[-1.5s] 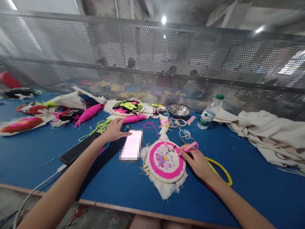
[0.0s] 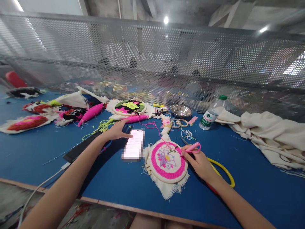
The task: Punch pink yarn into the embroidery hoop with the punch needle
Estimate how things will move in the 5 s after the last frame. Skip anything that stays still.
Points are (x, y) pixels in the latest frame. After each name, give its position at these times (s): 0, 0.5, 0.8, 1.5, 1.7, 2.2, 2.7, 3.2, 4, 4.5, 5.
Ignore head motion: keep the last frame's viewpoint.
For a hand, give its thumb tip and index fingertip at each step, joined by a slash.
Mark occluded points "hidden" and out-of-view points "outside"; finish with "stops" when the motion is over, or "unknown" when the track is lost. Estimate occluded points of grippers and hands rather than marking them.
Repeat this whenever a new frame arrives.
left hand: (133, 135)/(130, 121) (133, 139)/(136, 126) (133, 139)/(136, 128) (138, 130)/(138, 125) (136, 131)/(137, 124) (136, 134)/(137, 126) (136, 135)/(137, 125) (138, 131)/(139, 126) (136, 136)/(137, 125) (141, 147)/(142, 124) (142, 150)/(142, 125)

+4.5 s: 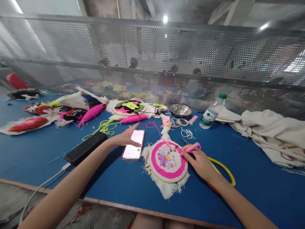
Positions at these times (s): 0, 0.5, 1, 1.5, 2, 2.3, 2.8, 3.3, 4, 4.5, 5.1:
left hand: (141, 147)/(142, 124) (142, 149)/(142, 125) (135, 127)/(133, 119) (135, 128)/(136, 124) (153, 149)/(152, 148) (159, 148)/(158, 147) (169, 160)/(162, 142) (168, 160)/(165, 141) (164, 156)/(166, 141) (145, 132)/(144, 129) (145, 130)/(145, 125)

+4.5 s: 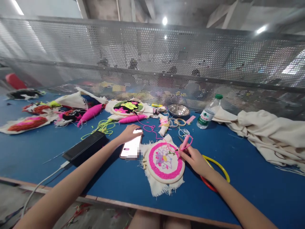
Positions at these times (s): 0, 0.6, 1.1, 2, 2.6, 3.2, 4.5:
left hand: (142, 132)/(142, 129) (143, 130)/(143, 125) (142, 130)/(141, 126) (142, 130)/(141, 126) (145, 134)/(140, 126) (142, 129)/(141, 125) (143, 139)/(141, 125)

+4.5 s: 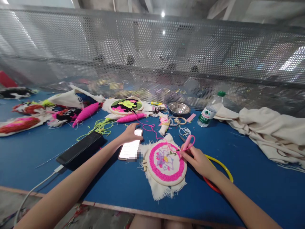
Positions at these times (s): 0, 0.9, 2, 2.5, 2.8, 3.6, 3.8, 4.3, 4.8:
embroidery hoop with pink-bordered flower fabric: (166, 163) (166, 163) (166, 163) (162, 151) (158, 156) stops
pink punch needle: (186, 144) (187, 144) (185, 142) (178, 141) (186, 147) (191, 144) (191, 145) (186, 147) (190, 145)
smartphone in pale pink case: (131, 145) (131, 146) (125, 171) stops
left hand: (143, 138)/(140, 125) (143, 137)/(142, 131) (159, 144)/(155, 146) (153, 134)/(154, 136) (155, 144)/(151, 139) stops
right hand: (181, 152)/(181, 154) (182, 151)/(182, 152) (180, 149)/(181, 148) (173, 148)/(174, 147) (177, 153)/(176, 153) (181, 149)/(179, 151) (179, 150)/(179, 151) (176, 153)/(176, 152) (178, 149)/(178, 150)

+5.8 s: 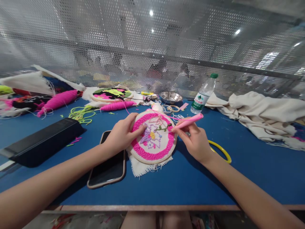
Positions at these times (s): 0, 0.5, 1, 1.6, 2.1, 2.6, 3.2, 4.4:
pink punch needle: (187, 123) (187, 123) (174, 133) (185, 124) (189, 119) (174, 133) (189, 121) (182, 128)
right hand: (174, 129)/(175, 129) (174, 130)/(174, 130) (169, 134)/(169, 135) (173, 130)/(174, 129) (175, 127)/(177, 126) (170, 133)/(169, 134) (175, 128)/(176, 126) (172, 132)/(172, 131)

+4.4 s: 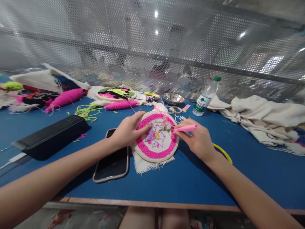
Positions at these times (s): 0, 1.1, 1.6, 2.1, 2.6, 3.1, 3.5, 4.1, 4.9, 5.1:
pink punch needle: (184, 128) (191, 122) (193, 123) (186, 126) (192, 122) (192, 122) (180, 131) (186, 123) (191, 124) (191, 124)
left hand: (152, 125)/(150, 116) (152, 126)/(147, 120) (152, 126)/(147, 120) (152, 127)/(148, 118) (151, 127)/(147, 120) (152, 127)/(147, 121) (152, 127)/(148, 119) (152, 128)/(146, 123) stops
right hand: (175, 132)/(175, 131) (180, 128)/(179, 127) (180, 129)/(178, 127) (174, 131)/(174, 131) (179, 127)/(179, 125) (179, 127)/(179, 125) (172, 132)/(171, 133) (175, 129)/(174, 128) (179, 129)/(178, 128) (180, 129)/(178, 129)

